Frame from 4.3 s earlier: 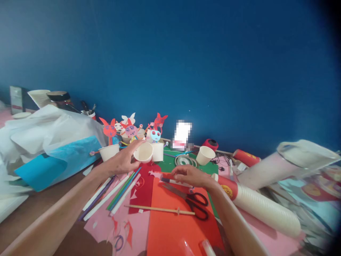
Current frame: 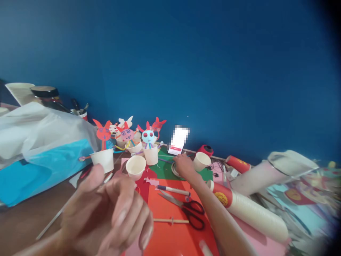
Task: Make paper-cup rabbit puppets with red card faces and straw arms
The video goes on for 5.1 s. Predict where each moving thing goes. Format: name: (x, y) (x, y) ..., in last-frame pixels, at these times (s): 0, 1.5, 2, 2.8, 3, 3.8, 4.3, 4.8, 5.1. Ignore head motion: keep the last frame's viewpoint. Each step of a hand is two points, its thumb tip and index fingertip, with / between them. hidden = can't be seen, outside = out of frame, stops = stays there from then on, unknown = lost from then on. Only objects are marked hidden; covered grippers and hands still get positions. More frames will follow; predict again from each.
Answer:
blue plastic straw: hidden (154, 206) (155, 192) (156, 174) (149, 163) (98, 119) (125, 128) (121, 128) (109, 121)
wooden stick: (170, 221) (170, 221) (170, 221) (170, 221) (170, 221) (170, 221) (145, 228) (172, 187) (161, 222)
left hand: (118, 164)/(121, 223) (169, 211)/(165, 214) (165, 193)/(164, 209) (165, 188)/(163, 196) (157, 173)/(156, 182) (110, 137)/(120, 139) (134, 153)/(138, 153) (129, 149)/(132, 154) (117, 142)/(116, 150)
right hand: (178, 162)/(174, 161) (165, 199)/(160, 198) (183, 180)/(177, 179) (164, 206)/(164, 204) (166, 205)/(165, 208) (160, 216)/(158, 219) (161, 218)/(162, 220) (183, 196)/(183, 198) (179, 215)/(180, 217)

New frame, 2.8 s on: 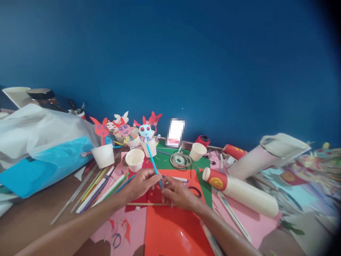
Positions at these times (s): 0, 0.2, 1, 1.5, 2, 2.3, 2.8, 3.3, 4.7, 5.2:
blue plastic straw: (154, 165) (146, 155) (92, 115) (119, 123) (116, 124) (102, 117) (59, 98) (66, 97) (76, 103) outside
clear bendy straw: (67, 205) (67, 205) (67, 205) (67, 205) (67, 205) (67, 205) (67, 205) (67, 205) (52, 233) outside
wooden stick: (147, 204) (147, 204) (147, 204) (144, 207) (167, 172) (158, 202) (152, 206) (171, 208) stops
left hand: (162, 175)/(161, 183) (153, 162)/(153, 170) (105, 131)/(116, 132) (129, 144)/(133, 144) (125, 141)/(128, 145) (112, 134)/(112, 142) (81, 121)/(90, 122) (85, 122)/(90, 118) (88, 126)/(93, 122) (16, 115)/(25, 107)
right hand: (163, 191)/(162, 190) (164, 191)/(163, 193) (159, 201)/(158, 203) (161, 202)/(161, 204) (179, 182)/(180, 184) (177, 199)/(178, 201) (169, 197)/(167, 200) (140, 199)/(138, 202) (76, 199)/(81, 203) (69, 222)/(58, 224)

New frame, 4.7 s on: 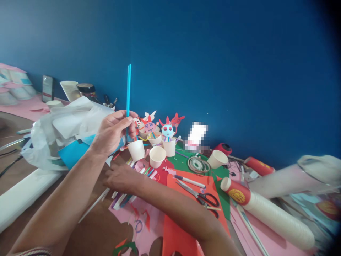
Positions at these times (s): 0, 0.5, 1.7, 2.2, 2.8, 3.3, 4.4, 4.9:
blue plastic straw: (128, 100) (70, 59) (191, 155) (187, 152) (188, 138) (171, 127) (124, 98) (140, 109)
clear bendy straw: (95, 204) (84, 226) (212, 177) (204, 168) (203, 163) (187, 147) (131, 103) (141, 105)
left hand: (133, 120)/(137, 117) (97, 106)/(103, 100) (196, 169)/(192, 171) (192, 162)/(190, 164) (189, 156)/(186, 158) unknown
right hand: (109, 180)/(111, 185) (108, 198)/(99, 198) (201, 159)/(198, 162) (202, 149)/(196, 149) (199, 149)/(194, 150) (180, 149)/(174, 151) (147, 148)/(141, 149) (139, 185)/(139, 181)

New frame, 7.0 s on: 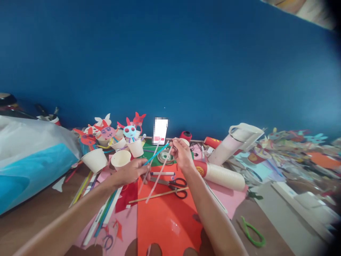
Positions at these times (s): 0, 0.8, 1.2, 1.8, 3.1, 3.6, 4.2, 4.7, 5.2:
blue plastic straw: (156, 155) hidden hidden (125, 127) (132, 138) (126, 140) (127, 142) (134, 140) (131, 139)
clear bendy straw: (151, 165) hidden hidden (129, 130) (138, 133) (128, 136) (131, 136) (143, 127) (141, 126)
clear bendy straw: (159, 175) (164, 185) (154, 181) hidden (140, 135) (130, 138) (132, 138) (147, 129) (144, 127)
right hand: (174, 140)/(174, 141) (165, 147)/(165, 148) (156, 179)/(157, 180) (147, 186)/(145, 190) (140, 168)/(130, 171) (145, 159)/(138, 156) (139, 166)/(141, 174) (143, 158)/(142, 167) (145, 160)/(145, 170)

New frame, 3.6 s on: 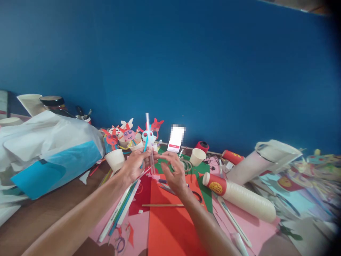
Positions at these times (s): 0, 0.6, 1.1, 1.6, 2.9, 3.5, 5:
blue plastic straw: (147, 144) (147, 146) (155, 145) (152, 144) (151, 146) (154, 148) (151, 146)
clear bendy straw: (149, 141) (151, 140) (164, 134) (161, 132) (148, 141) (152, 141) (145, 137)
clear bendy straw: (151, 142) (152, 143) (168, 136) (164, 133) (151, 140) (154, 141) (149, 137)
left hand: (153, 152)/(154, 150) (157, 152)/(156, 149) (155, 149)/(158, 149) (158, 152)/(159, 150) (158, 155)/(158, 151) (162, 157)/(162, 155) (159, 155)/(159, 155)
right hand: (163, 165)/(157, 161) (156, 171)/(157, 179) (162, 164)/(160, 173) (162, 166)/(161, 176) (160, 173)/(161, 178) (159, 173)/(164, 179) (158, 169)/(156, 177)

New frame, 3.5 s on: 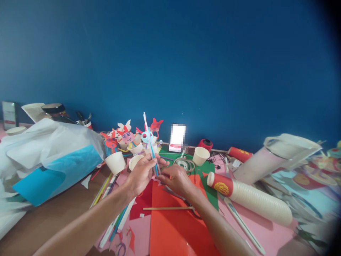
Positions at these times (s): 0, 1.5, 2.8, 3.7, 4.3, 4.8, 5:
blue plastic straw: (152, 149) (147, 148) (145, 145) (142, 147) (139, 154) (167, 205) (161, 212)
clear bendy straw: (149, 142) (142, 139) (138, 138) (134, 140) (127, 151) (158, 217) (154, 222)
clear bendy straw: (151, 142) (145, 138) (142, 136) (137, 138) (130, 147) (162, 217) (158, 222)
left hand: (159, 159)/(159, 157) (156, 157)/(157, 156) (157, 157)/(159, 155) (157, 158)/(159, 158) (160, 161)/(161, 157) (168, 169)/(174, 177) (171, 173)/(177, 187)
right hand: (158, 176)/(163, 181) (156, 171)/(155, 180) (163, 164)/(156, 172) (166, 162)/(159, 165) (166, 162)/(164, 164) (187, 170)/(185, 172) (179, 178)/(177, 182)

